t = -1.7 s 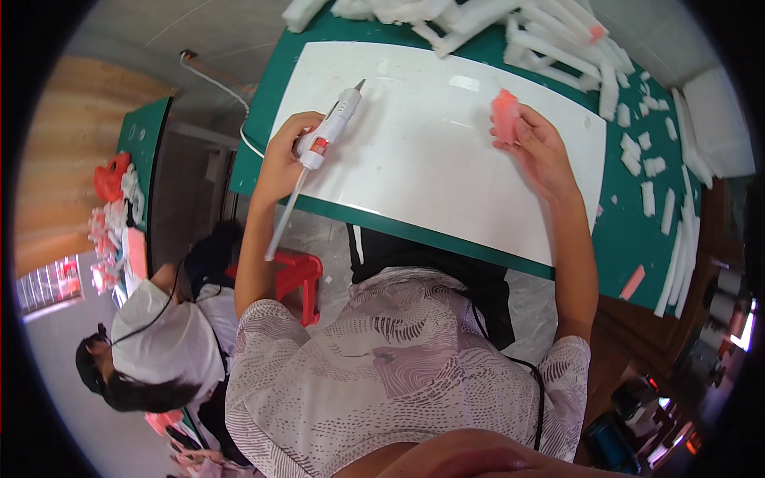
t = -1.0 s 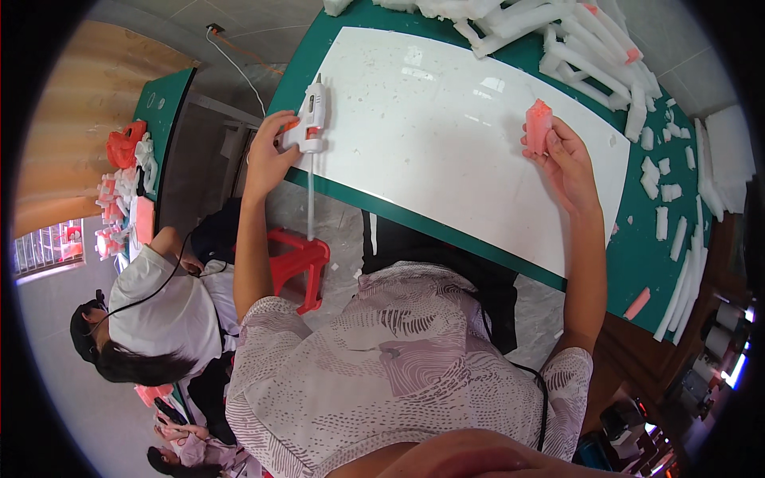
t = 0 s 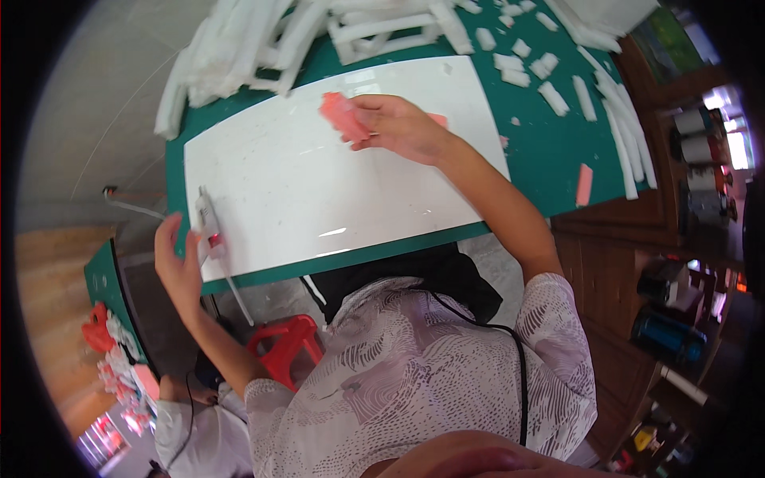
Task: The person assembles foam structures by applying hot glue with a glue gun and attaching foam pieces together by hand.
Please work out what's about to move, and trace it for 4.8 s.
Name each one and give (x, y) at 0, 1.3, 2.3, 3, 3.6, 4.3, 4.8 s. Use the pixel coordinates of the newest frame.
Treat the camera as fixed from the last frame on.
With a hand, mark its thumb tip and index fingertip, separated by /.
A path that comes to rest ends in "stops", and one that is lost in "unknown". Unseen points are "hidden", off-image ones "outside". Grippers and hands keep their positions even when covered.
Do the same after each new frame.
pink foam strip: (339, 117) (359, 95) (353, 107) (359, 116) (360, 117) (361, 120) (358, 126)
pink foam strip: (349, 115) (370, 94) (361, 106) (373, 114) (373, 116) (372, 119) (375, 129)
short white foam block: (515, 78) (515, 78) (436, 70) (388, 83) (385, 89) stops
left hand: (189, 232)/(177, 214) (365, 103)/(358, 79) (360, 114)/(354, 93) (370, 124)/(361, 100) (372, 127)/(364, 105) (368, 127)/(364, 103) (369, 127)/(354, 78)
right hand: (352, 113)/(332, 112) (388, 83)/(360, 73) (442, 78)/(443, 61) (395, 93)/(388, 70) (392, 101)/(377, 83) (373, 119)/(368, 87) (375, 115)/(369, 87)

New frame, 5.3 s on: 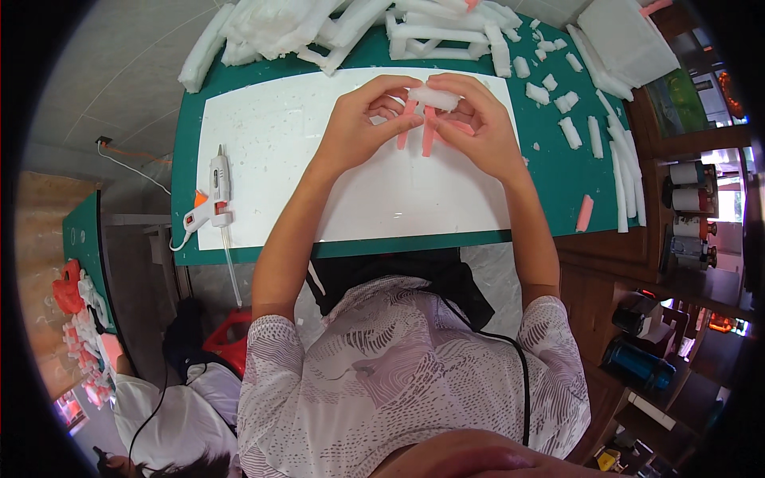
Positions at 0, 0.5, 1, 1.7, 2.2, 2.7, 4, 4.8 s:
pink foam strip: (405, 123) (403, 122) (404, 123) (403, 129) (394, 144) (386, 163) (365, 149) (366, 149)
pink foam strip: (428, 130) (437, 128) (438, 127) (434, 131) (436, 148) (436, 162) (401, 146) (394, 148)
short white foam block: (433, 98) (428, 92) (428, 89) (424, 95) (416, 114) (403, 143) (384, 157) (381, 156)
left hand: (412, 120)/(413, 86) (410, 119)/(409, 83) (410, 119)/(407, 81) (411, 117)/(407, 90) (388, 109)/(396, 110) (381, 164)/(393, 122) (371, 164)/(369, 141) (371, 168)/(369, 137)
right hand: (435, 119)/(429, 85) (445, 117)/(447, 83) (443, 113)/(445, 79) (439, 114)/(440, 87) (439, 121)/(429, 100) (430, 132)/(412, 126) (403, 162)/(399, 144) (396, 163)/(391, 145)

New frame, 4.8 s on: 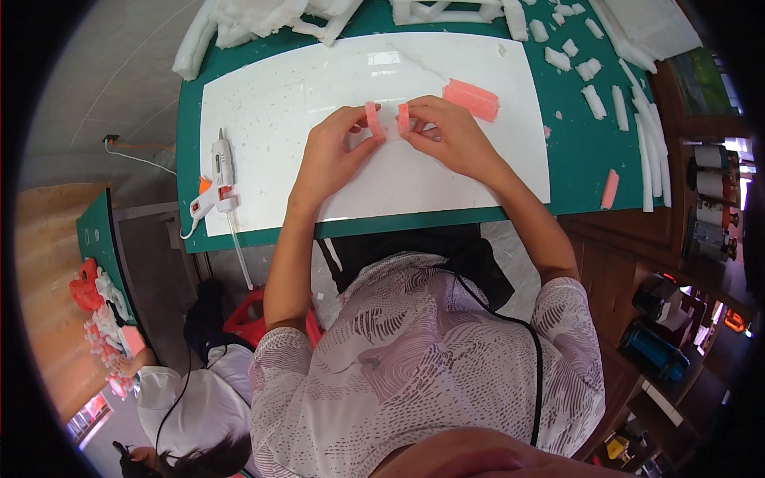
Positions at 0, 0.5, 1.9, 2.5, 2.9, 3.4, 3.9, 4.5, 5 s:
pink foam strip: (403, 118) (395, 124) (397, 121) (390, 119) (392, 117) (387, 119) (387, 121) (389, 115) (393, 112)
left hand: (379, 140)/(376, 108) (391, 137)/(399, 99) (383, 130)/(390, 85) (381, 132)/(374, 97) (393, 129)/(390, 101) (392, 130)/(388, 107) (391, 132)/(388, 108) (391, 128)/(385, 102) (395, 127)/(385, 101)
right hand: (407, 134)/(401, 115) (404, 139)/(401, 116) (405, 136)/(400, 115) (399, 137)/(396, 118) (401, 138)/(395, 116) (441, 116)/(433, 92) (554, 66)/(553, 45) (552, 65)/(561, 50) (559, 57)/(566, 50)

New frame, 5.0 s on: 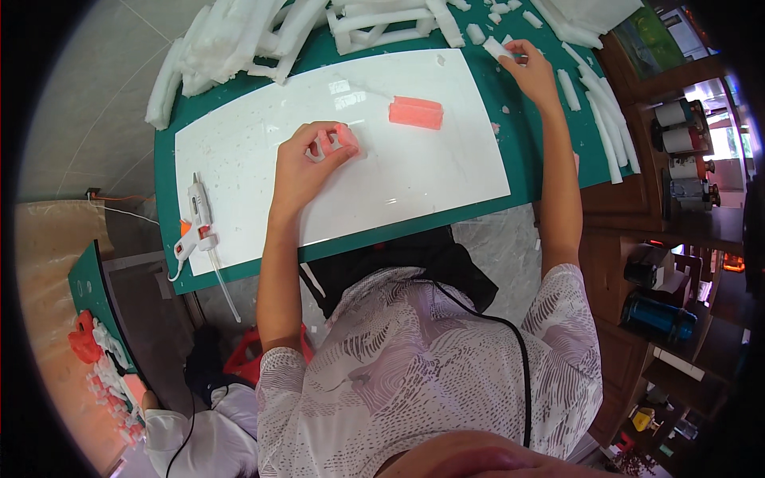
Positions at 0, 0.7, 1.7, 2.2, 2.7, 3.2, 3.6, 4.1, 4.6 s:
pink foam strip: (325, 142) (330, 146) (330, 152) (328, 153) (329, 160) (328, 159) (325, 153) (323, 152) (324, 161)
pink foam strip: (347, 137) (353, 140) (357, 145) (356, 147) (355, 147) (356, 148) (357, 146) (359, 141) (363, 144)
short white foam block: (335, 143) hidden hidden (349, 157) stops
wide white foam block: (497, 50) (345, 121) (342, 127) (345, 126) (341, 129) (341, 129) (338, 129) (369, 96) (373, 95)
left hand: (350, 151)/(338, 128) (357, 150)/(342, 133) (355, 152)/(338, 136) (346, 149)/(331, 127) (334, 147)/(328, 123) (334, 148)/(327, 121) (338, 153)/(314, 106) (340, 160)/(322, 114) (278, 188)/(265, 148)
right hand: (499, 55)/(506, 47) (367, 128)/(360, 112) (369, 138)/(349, 114) (366, 141)/(352, 115) (367, 140)/(348, 115) (369, 140)/(349, 115) (367, 136)/(347, 112) (385, 95)/(376, 82) (389, 102)/(378, 81)

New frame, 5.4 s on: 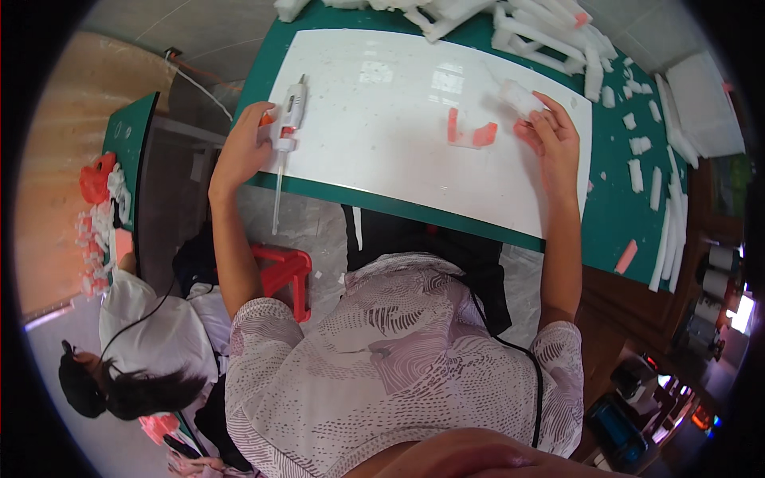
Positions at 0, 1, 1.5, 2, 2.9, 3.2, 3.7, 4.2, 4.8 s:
white hot glue gun: (289, 116) (359, 166) (358, 165) (358, 166) (373, 174) (372, 173) (371, 172) (367, 174) (297, 132)
wide white foam block: (521, 99) (475, 120) (461, 123) (464, 123) (433, 116) (431, 116) (430, 118) (438, 117) (496, 108)
left hand: (258, 139)/(268, 106) (350, 166)/(343, 146) (346, 168)/(335, 151) (348, 169)/(335, 155) (364, 183)/(355, 159) (357, 180)/(352, 160) (356, 183)/(349, 161) (355, 185)/(348, 164) (288, 147)/(294, 122)
right hand: (531, 112)/(529, 93) (490, 140)/(495, 104) (475, 143)/(478, 108) (477, 142)/(480, 107) (448, 146)/(450, 101) (445, 152)/(447, 104) (444, 152)/(447, 106) (451, 148)/(456, 103) (519, 131)/(515, 100)

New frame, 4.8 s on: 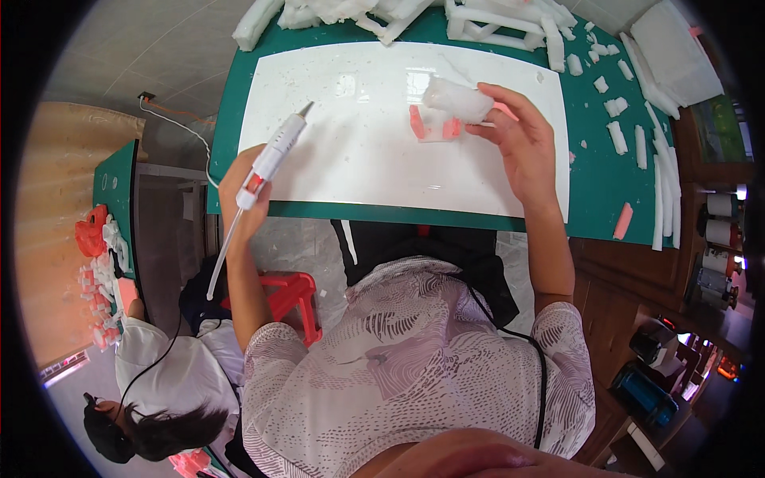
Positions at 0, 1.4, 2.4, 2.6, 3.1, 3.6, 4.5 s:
pink foam strip: (451, 129) (451, 129) (456, 115) stops
wide white foam block: (457, 99) (478, 80) (460, 82) (460, 83) (465, 84) (465, 82) (458, 94)
left hand: (264, 175)/(266, 150) (406, 155)/(358, 89) (455, 129)/(412, 69) (460, 128)/(420, 71) (462, 124)/(434, 77) (465, 125)/(440, 81) (463, 123)/(444, 91)
right hand: (484, 118)/(475, 88) (510, 95)/(495, 81) (484, 103)/(480, 81) (485, 103)/(481, 81) (487, 103)/(483, 81) (487, 104)/(484, 81) (478, 115)/(481, 90)

